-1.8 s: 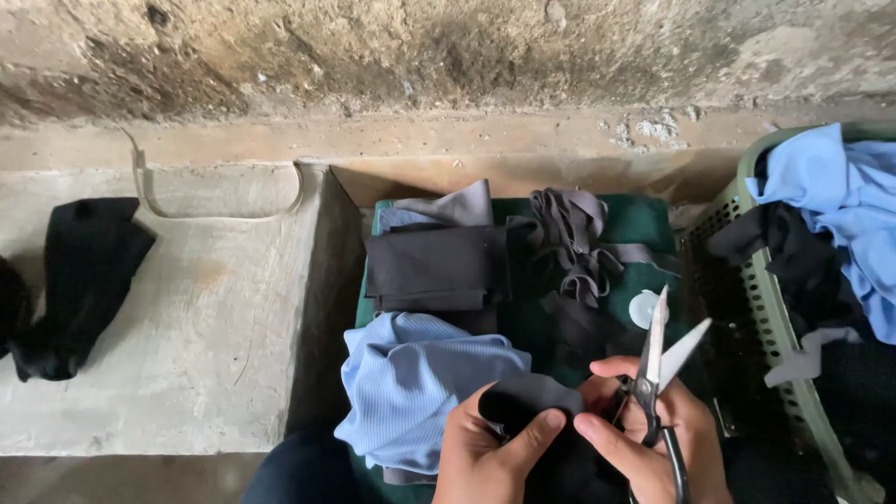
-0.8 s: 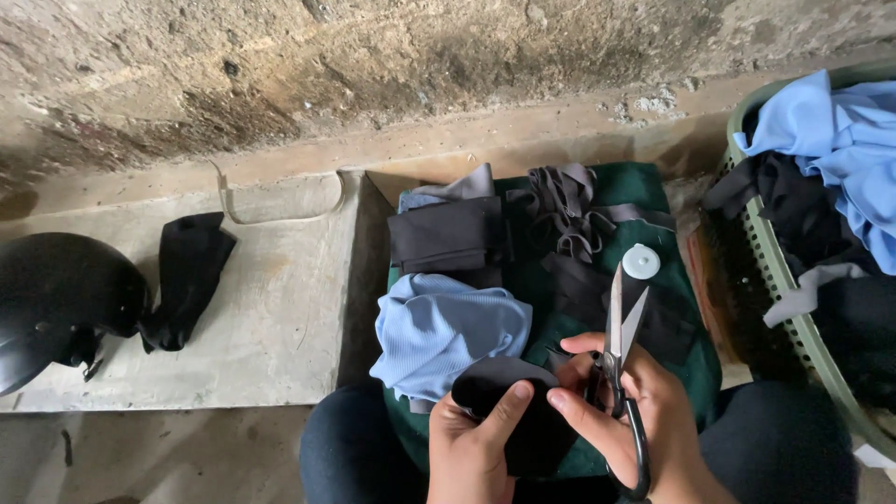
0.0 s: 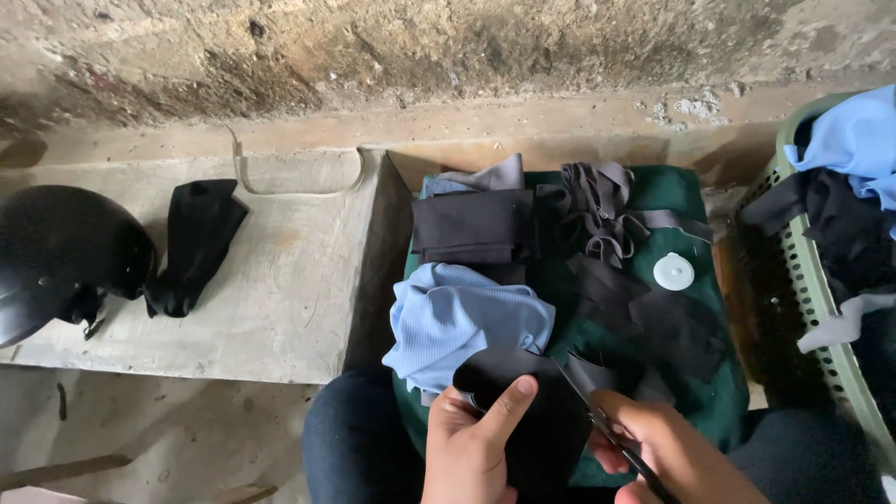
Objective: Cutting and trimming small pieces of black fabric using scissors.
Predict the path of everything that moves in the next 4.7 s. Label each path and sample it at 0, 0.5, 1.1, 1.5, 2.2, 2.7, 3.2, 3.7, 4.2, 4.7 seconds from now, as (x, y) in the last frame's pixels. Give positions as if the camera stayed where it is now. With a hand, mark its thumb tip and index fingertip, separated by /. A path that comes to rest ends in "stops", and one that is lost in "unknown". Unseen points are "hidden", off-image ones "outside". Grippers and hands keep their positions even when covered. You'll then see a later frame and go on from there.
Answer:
black-handled scissors: (601, 421) (602, 424) (593, 420) (590, 421) (587, 426) (590, 419) (599, 427) (599, 442) (656, 400) (656, 401)
rounded black fabric piece: (526, 409) (525, 407) (519, 410) (516, 413) (510, 414) (507, 413) (517, 428) (520, 435) (529, 439) (546, 446)
left hand: (536, 370)/(513, 406) (532, 370)/(481, 416) (527, 373)/(508, 403) (525, 377)/(502, 409) (519, 376)/(507, 394) (513, 380)/(512, 385) (528, 401)/(538, 414) (533, 414)/(527, 440) (544, 426)/(535, 451) (551, 424)/(562, 433)
right hand: (589, 387)/(606, 448) (590, 435)/(580, 456) (577, 435)/(595, 464) (582, 406)/(597, 458) (571, 418)/(578, 463) (580, 418)/(566, 443) (626, 483)/(558, 441) outside/(568, 465) (608, 438)/(605, 385) (587, 430)/(599, 380)

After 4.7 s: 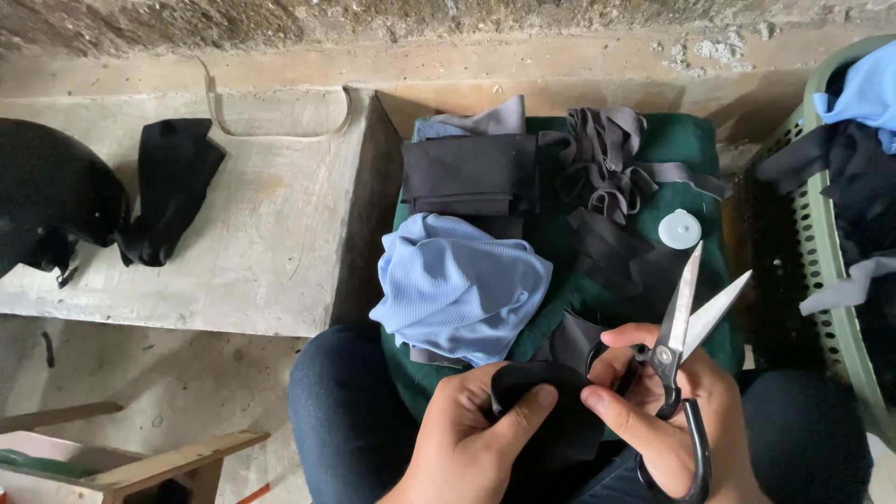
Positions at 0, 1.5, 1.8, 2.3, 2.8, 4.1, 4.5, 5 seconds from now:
black-handled scissors: (664, 361) (645, 444) (644, 441) (647, 436) (646, 427) (657, 452) (654, 447) (651, 444)
rounded black fabric piece: (550, 407) (557, 425) (554, 426) (550, 422) stops
left hand: (556, 386)/(568, 395) (548, 395)/(545, 428) (545, 393)/(556, 414) (540, 387)/(541, 419) (540, 384)/(551, 401) (565, 403)/(567, 410) (564, 400)/(566, 407) (559, 396)/(559, 411)
right hand: (591, 391)/(604, 341) (631, 444)/(637, 476) (625, 415)/(659, 490) (631, 470)/(613, 454) (674, 491)/(636, 467) (636, 423)/(670, 489) (637, 427)/(662, 502) (639, 468)/(624, 463)

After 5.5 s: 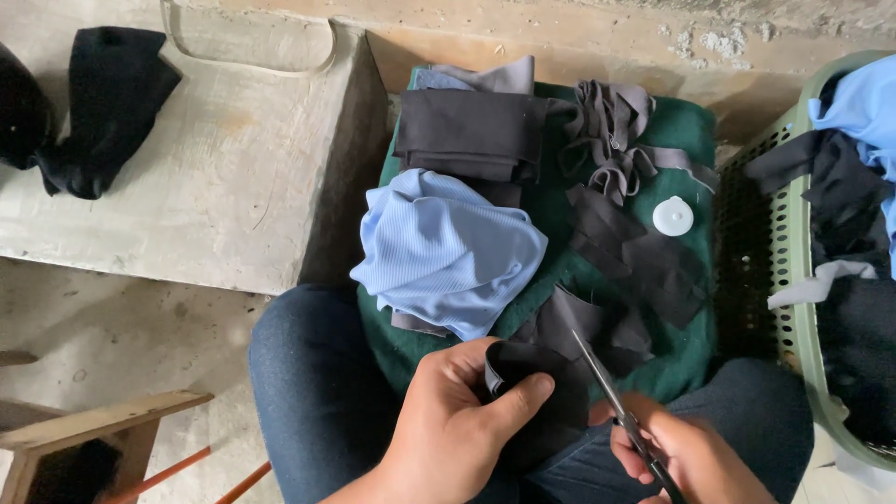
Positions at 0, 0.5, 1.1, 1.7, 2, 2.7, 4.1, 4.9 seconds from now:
black-handled scissors: (626, 420) (614, 427) (616, 429) (619, 428) (623, 426) (619, 431) (642, 351) (704, 349)
rounded black fabric piece: (540, 396) (542, 403) (543, 401) (539, 398) (540, 400) (537, 407) (549, 434) (543, 392)
left hand: (549, 378)/(546, 392) (559, 387)/(579, 406) (557, 382)/(576, 397) (546, 381)/(536, 400) (550, 380)/(551, 402) (552, 389)/(569, 410) (545, 443)/(561, 431) (516, 374)/(521, 363)
right hand: (616, 428)/(597, 423) (608, 399)/(636, 479) (606, 485)/(590, 439) (602, 490)/(588, 432) (608, 453)/(584, 426) (612, 490)/(582, 432) (577, 396)/(583, 345) (608, 375)/(638, 333)

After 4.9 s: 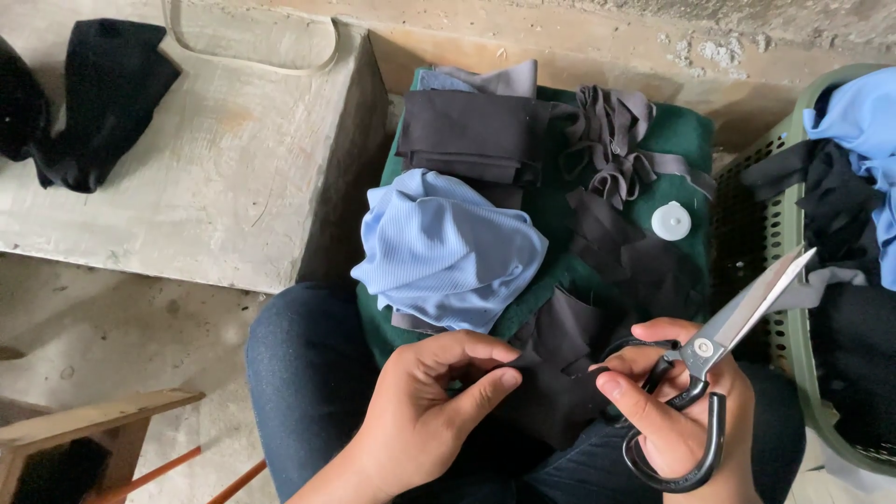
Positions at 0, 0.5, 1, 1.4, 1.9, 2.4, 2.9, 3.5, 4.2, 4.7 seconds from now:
black-handled scissors: (701, 351) (687, 343) (666, 354) (670, 362) (662, 361) (665, 362) (653, 369) (656, 376) (585, 432) (578, 423)
rounded black fabric piece: (543, 392) (524, 373) (511, 362) (506, 372) (502, 376) (497, 377) (496, 373) (490, 373) (489, 377) (485, 378)
left hand: (518, 373)/(524, 362) (524, 413)/(538, 368) (524, 372)/(546, 360) (555, 370)/(558, 348) (558, 373)/(541, 358) (557, 375)/(536, 339) (545, 368)/(517, 323) (548, 364)/(516, 326) (541, 369)/(515, 380) (541, 370)/(493, 319)
right hand: (607, 376)/(637, 335) (600, 355)/(630, 322) (583, 355)/(613, 332) (582, 361)/(618, 336) (582, 367)/(611, 330) (581, 375)/(612, 337) (572, 397)/(602, 347) (574, 395)/(602, 351) (574, 430)/(556, 450) (578, 465)/(557, 462)

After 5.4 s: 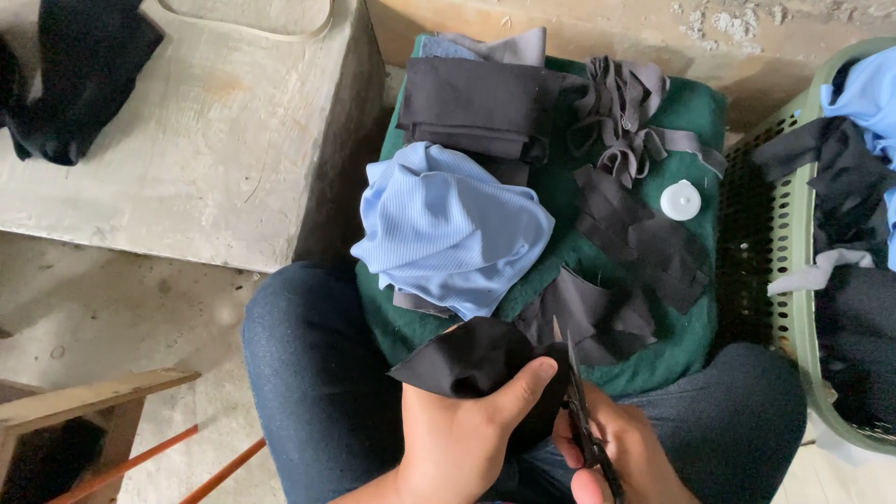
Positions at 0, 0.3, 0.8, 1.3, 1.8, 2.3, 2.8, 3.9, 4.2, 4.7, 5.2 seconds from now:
black-handled scissors: (577, 402) (578, 400) (579, 401) (576, 400) (577, 406) (582, 420) (586, 427) (580, 442) stops
rounded black fabric piece: (484, 365) (485, 365) (483, 366) (481, 366) (476, 364) (473, 361) (471, 362) (467, 371) stops
left hand: (545, 357)/(507, 353) (545, 353)/(511, 356) (546, 353)/(513, 374) (542, 356)/(508, 368) (538, 361)/(503, 373) (530, 366)/(493, 368) (529, 375)/(486, 373) (518, 389)/(461, 395) (514, 389)/(466, 394) (511, 391)/(466, 395) (514, 397)/(472, 391)
right hand: (569, 440)/(552, 441) (578, 453)/(557, 446) (581, 449)/(549, 428) (570, 447)/(548, 423) (570, 451)/(557, 435) (574, 453)/(560, 445) (564, 468)/(570, 452) (567, 489)/(568, 469) (557, 491)/(566, 469) (548, 496)/(561, 465) (575, 473)/(554, 463)

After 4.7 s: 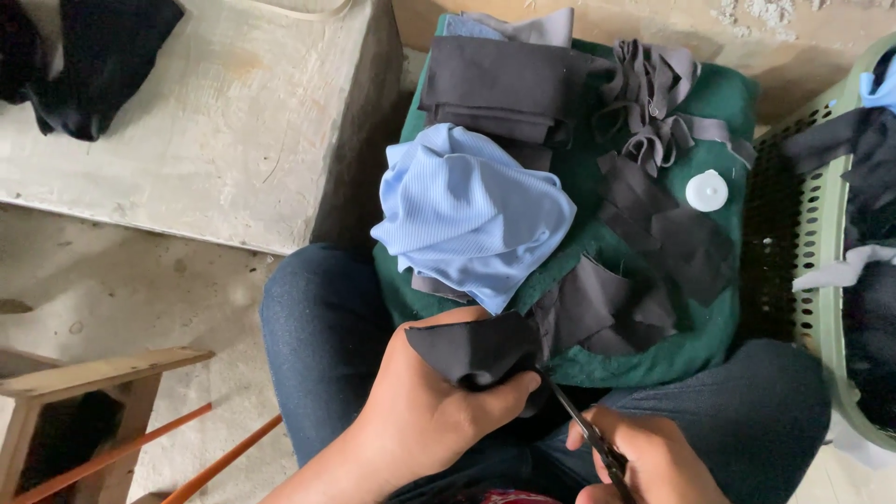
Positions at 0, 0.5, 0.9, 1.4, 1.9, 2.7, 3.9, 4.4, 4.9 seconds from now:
black-handled scissors: (589, 433) (593, 434) (594, 439) (597, 443) (593, 443) (591, 441) (633, 449) (683, 416) (659, 429)
rounded black fabric piece: (483, 354) (483, 354) (484, 357) (485, 360) (486, 365) (481, 362) (483, 376) (498, 392) (492, 381)
left hand: (533, 376)/(488, 377) (536, 381)/(494, 373) (538, 388)/(496, 377) (540, 389)/(501, 379) (543, 396)/(504, 382) (542, 388)/(492, 383) (547, 416)/(510, 393) (571, 430)/(538, 410) (560, 416)/(537, 392)
right hand: (563, 483)/(576, 453) (589, 461)/(568, 451) (579, 457)/(586, 462) (584, 478)/(570, 452) (582, 492)/(573, 455) (576, 455)/(570, 458) (617, 470)/(589, 452) (585, 438)/(616, 372) (644, 462)/(601, 397)

